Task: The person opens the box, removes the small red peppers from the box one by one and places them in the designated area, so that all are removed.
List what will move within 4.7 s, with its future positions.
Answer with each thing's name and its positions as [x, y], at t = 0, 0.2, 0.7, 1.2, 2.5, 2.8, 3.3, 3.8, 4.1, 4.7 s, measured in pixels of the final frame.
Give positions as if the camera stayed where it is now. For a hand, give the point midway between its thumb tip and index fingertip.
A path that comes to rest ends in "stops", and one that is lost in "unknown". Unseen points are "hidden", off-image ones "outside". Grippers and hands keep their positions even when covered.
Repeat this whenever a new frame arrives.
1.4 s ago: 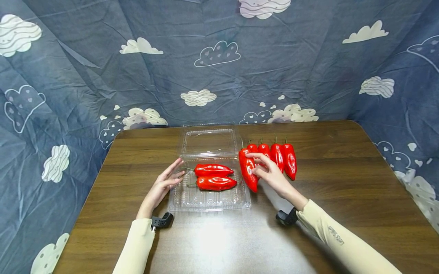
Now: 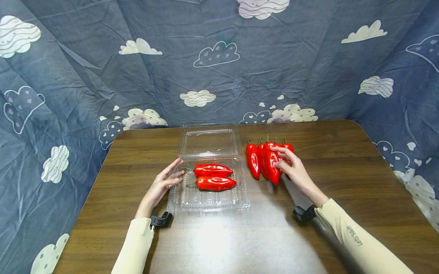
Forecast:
small red pepper: [272, 163] [275, 162] [282, 160] [289, 159] [302, 158] [303, 159] [302, 161] stops
right hand: [279, 155] [282, 154] [289, 152] [296, 151] [309, 150] [311, 151] [309, 152] [308, 153] [308, 154] [311, 150]

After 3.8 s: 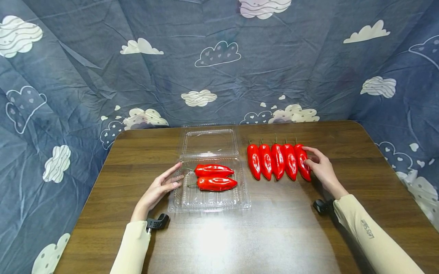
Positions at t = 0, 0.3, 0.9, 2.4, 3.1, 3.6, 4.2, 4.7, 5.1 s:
right hand: [310, 153] [309, 154] [313, 151] [270, 154] [256, 158] [245, 162] [234, 168] [225, 174] [221, 179]

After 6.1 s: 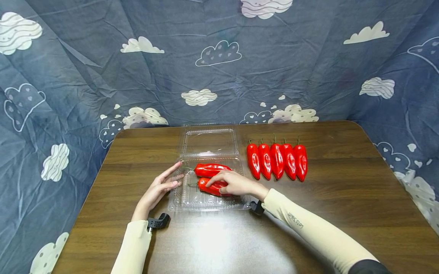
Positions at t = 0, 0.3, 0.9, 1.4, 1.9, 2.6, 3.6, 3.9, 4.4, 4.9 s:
small red pepper: [215, 188] [217, 190] [217, 185] [217, 181] [222, 176] [232, 171] [246, 167] [251, 167] [260, 165] [269, 165]
right hand: [221, 188] [220, 189] [219, 183] [220, 177] [226, 173] [235, 167] [251, 160] [255, 160] [265, 159] [273, 159]

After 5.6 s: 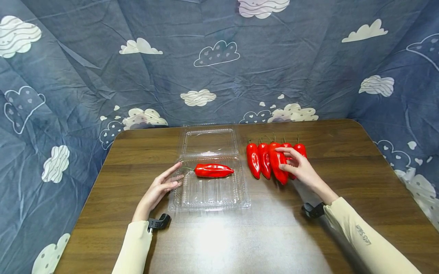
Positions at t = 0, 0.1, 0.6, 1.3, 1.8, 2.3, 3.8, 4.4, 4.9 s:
small red pepper: [279, 163] [279, 163] [287, 160] [300, 158] [306, 157] [313, 158] [311, 161] stops
right hand: [283, 157] [284, 156] [293, 154] [306, 152] [313, 151] [318, 151] [318, 154] [323, 150] [311, 149]

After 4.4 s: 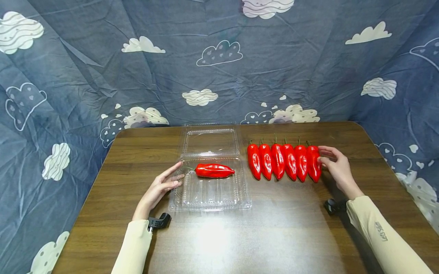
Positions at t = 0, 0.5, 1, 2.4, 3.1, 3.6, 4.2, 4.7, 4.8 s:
right hand: [324, 152] [312, 151] [296, 154] [254, 159] [237, 163] [227, 165] [222, 168] [222, 173] [221, 174]

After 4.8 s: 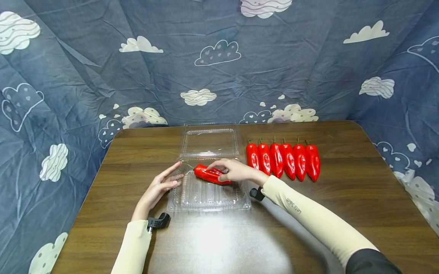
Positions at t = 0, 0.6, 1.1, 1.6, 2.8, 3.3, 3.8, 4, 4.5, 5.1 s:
small red pepper: [212, 175] [213, 178] [214, 181] [214, 182] [221, 174] [228, 169] [237, 166] [240, 165] [249, 164] [259, 164]
right hand: [220, 174] [217, 178] [216, 181] [217, 179] [226, 171] [231, 166] [240, 162] [244, 161] [253, 159] [262, 158]

